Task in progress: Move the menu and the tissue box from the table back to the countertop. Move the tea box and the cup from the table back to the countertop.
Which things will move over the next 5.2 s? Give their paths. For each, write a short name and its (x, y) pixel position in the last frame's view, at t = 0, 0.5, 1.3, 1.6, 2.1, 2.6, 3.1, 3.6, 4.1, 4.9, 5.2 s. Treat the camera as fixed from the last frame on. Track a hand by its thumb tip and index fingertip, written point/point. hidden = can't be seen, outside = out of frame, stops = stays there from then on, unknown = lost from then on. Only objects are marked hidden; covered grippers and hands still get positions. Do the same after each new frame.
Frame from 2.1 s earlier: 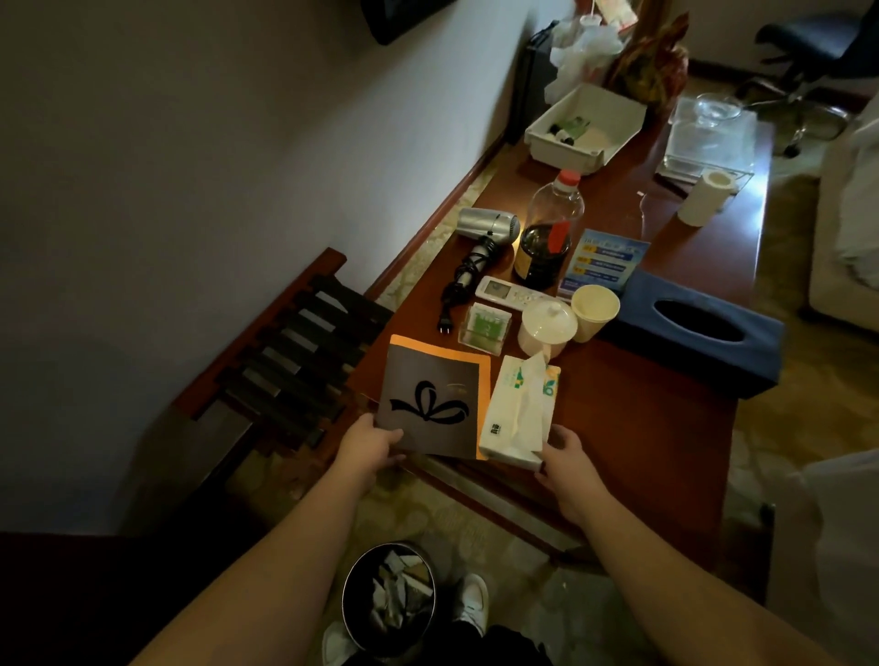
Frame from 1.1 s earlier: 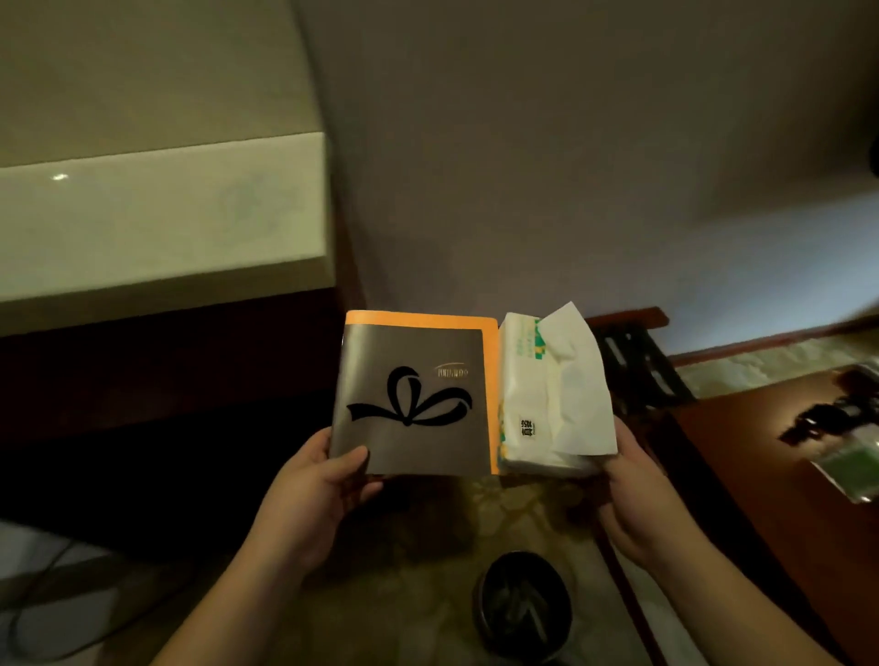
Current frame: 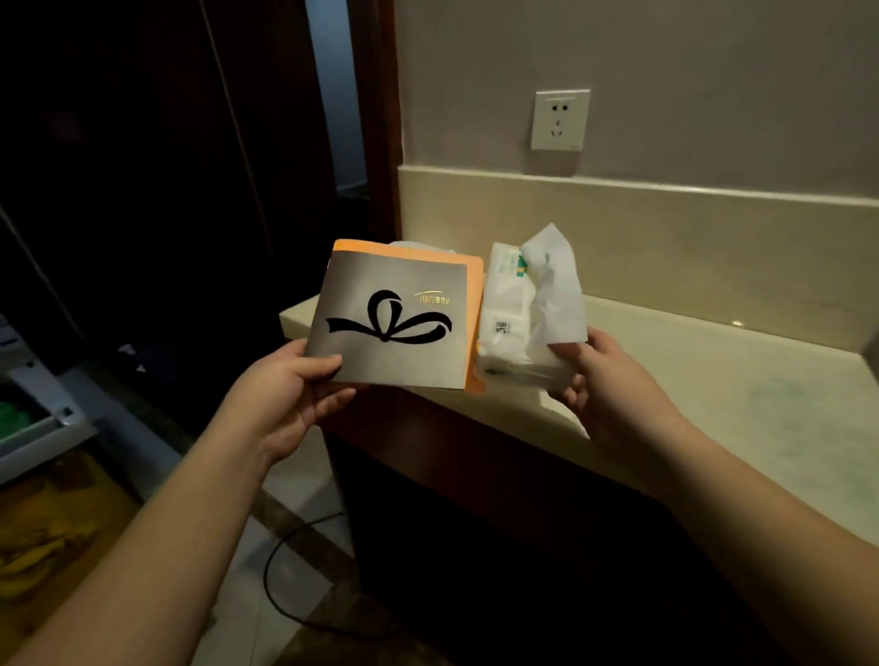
brown and orange menu: (398, 317) (394, 276) (361, 302) (363, 300) (362, 299) (365, 300) (357, 296) stops
white soft tissue pack: (529, 313) (486, 271) (467, 283) (465, 279) (463, 276) stops
left hand: (340, 361)/(349, 336) (352, 299)/(358, 283) (341, 308)/(318, 290) (342, 306)/(323, 288) (340, 306)/(327, 291) (343, 306)/(328, 294) (432, 301)/(436, 295) outside unknown
right hand: (548, 345)/(547, 327) (499, 272)/(496, 272) (456, 281)/(483, 267) (445, 287)/(470, 281) (442, 283)/(469, 276) (433, 284)/(462, 273) (497, 346)/(507, 329) outside unknown

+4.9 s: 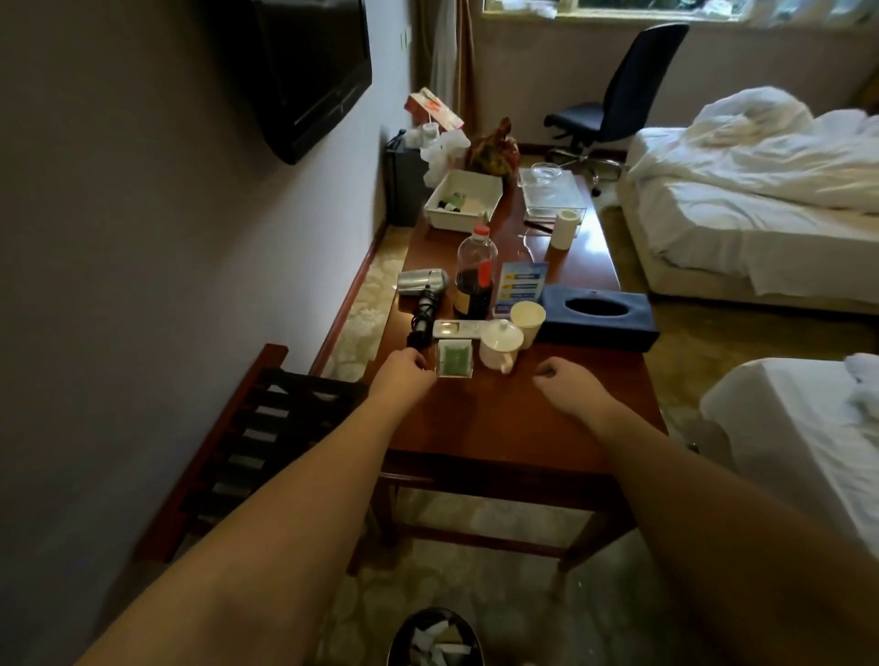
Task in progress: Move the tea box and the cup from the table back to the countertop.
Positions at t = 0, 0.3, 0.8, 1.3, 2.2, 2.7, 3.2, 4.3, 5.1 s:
clear box of green tea bags: (455, 358) (455, 358) (457, 355) (457, 372) (352, 532) outside hidden hidden hidden
white lidded ceramic cup: (500, 345) (500, 345) (500, 340) (508, 345) (402, 437) outside hidden hidden hidden
left hand: (432, 369)/(426, 361) (450, 358)/(436, 338) (457, 362)/(441, 331) (461, 384)/(442, 366) (372, 545)/(323, 542) outside unknown
right hand: (537, 375)/(538, 369) (529, 358)/(532, 354) (504, 361)/(507, 364) (516, 359)/(508, 367) (431, 438)/(441, 465) outside unknown

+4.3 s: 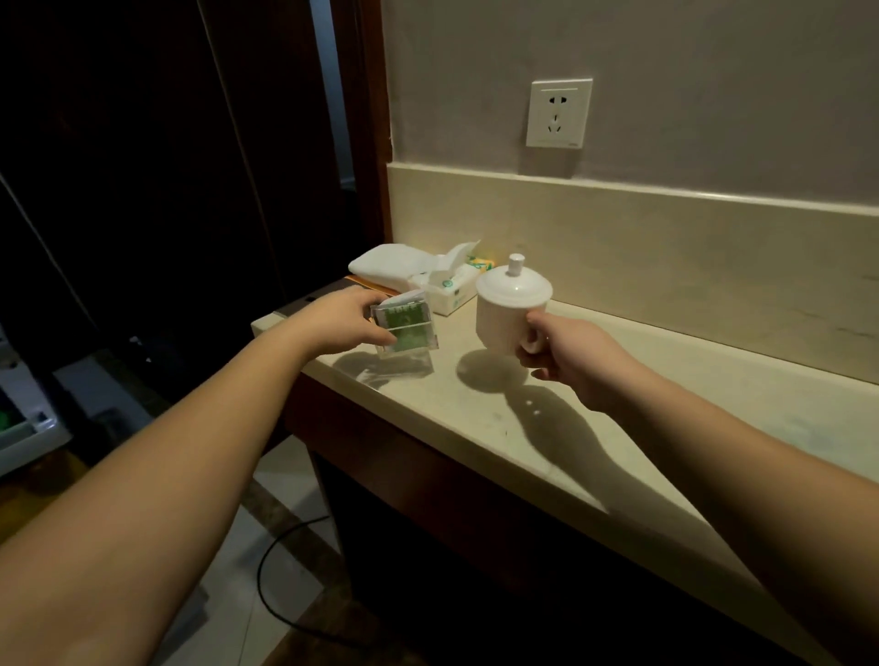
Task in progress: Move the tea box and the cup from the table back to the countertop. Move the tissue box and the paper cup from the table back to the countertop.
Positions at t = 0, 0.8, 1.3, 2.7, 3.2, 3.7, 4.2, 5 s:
clear box of green tea bags: (404, 324) (411, 301) (413, 300) stops
white lidded ceramic cup: (512, 308) (492, 282) (495, 274) (501, 269) stops
left hand: (397, 339)/(398, 304) (400, 303)/(413, 286) (402, 298)/(412, 281) (466, 379)/(473, 365) outside unknown
right hand: (530, 325)/(524, 336) (491, 292)/(481, 303) (484, 295)/(480, 290) (512, 454)/(525, 440) outside unknown

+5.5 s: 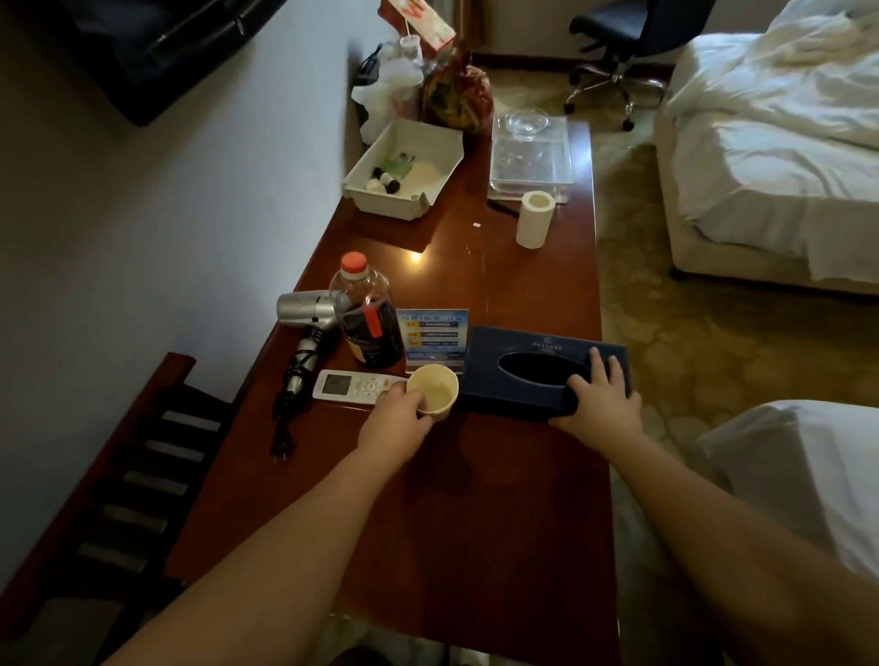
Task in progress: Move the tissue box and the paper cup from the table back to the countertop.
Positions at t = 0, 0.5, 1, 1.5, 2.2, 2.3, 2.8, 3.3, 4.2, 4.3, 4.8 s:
dark blue tissue box: (544, 373) (534, 433) (412, 494) outside hidden hidden hidden hidden hidden hidden hidden
paper cup: (433, 391) (411, 450) (244, 580) outside hidden hidden hidden hidden hidden hidden hidden
left hand: (431, 412)/(427, 405) (407, 472)/(405, 467) (252, 615)/(243, 612) outside unknown
right hand: (548, 419)/(565, 387) (541, 489)/(559, 456) (433, 565)/(442, 508) outside unknown

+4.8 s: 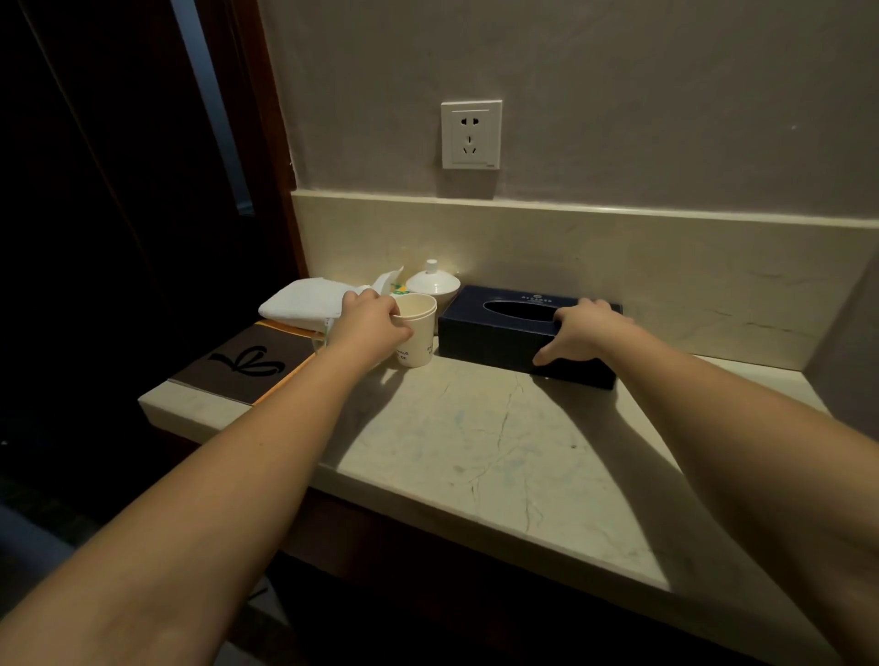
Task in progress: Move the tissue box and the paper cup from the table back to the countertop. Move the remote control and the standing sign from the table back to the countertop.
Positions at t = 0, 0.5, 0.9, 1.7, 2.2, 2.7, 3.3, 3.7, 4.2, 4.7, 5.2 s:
left hand: (407, 320)/(397, 307) (405, 324)/(391, 289) (451, 370)/(451, 353) outside unknown
right hand: (530, 359)/(553, 324) (530, 359)/(562, 313) (519, 384)/(524, 362) outside unknown

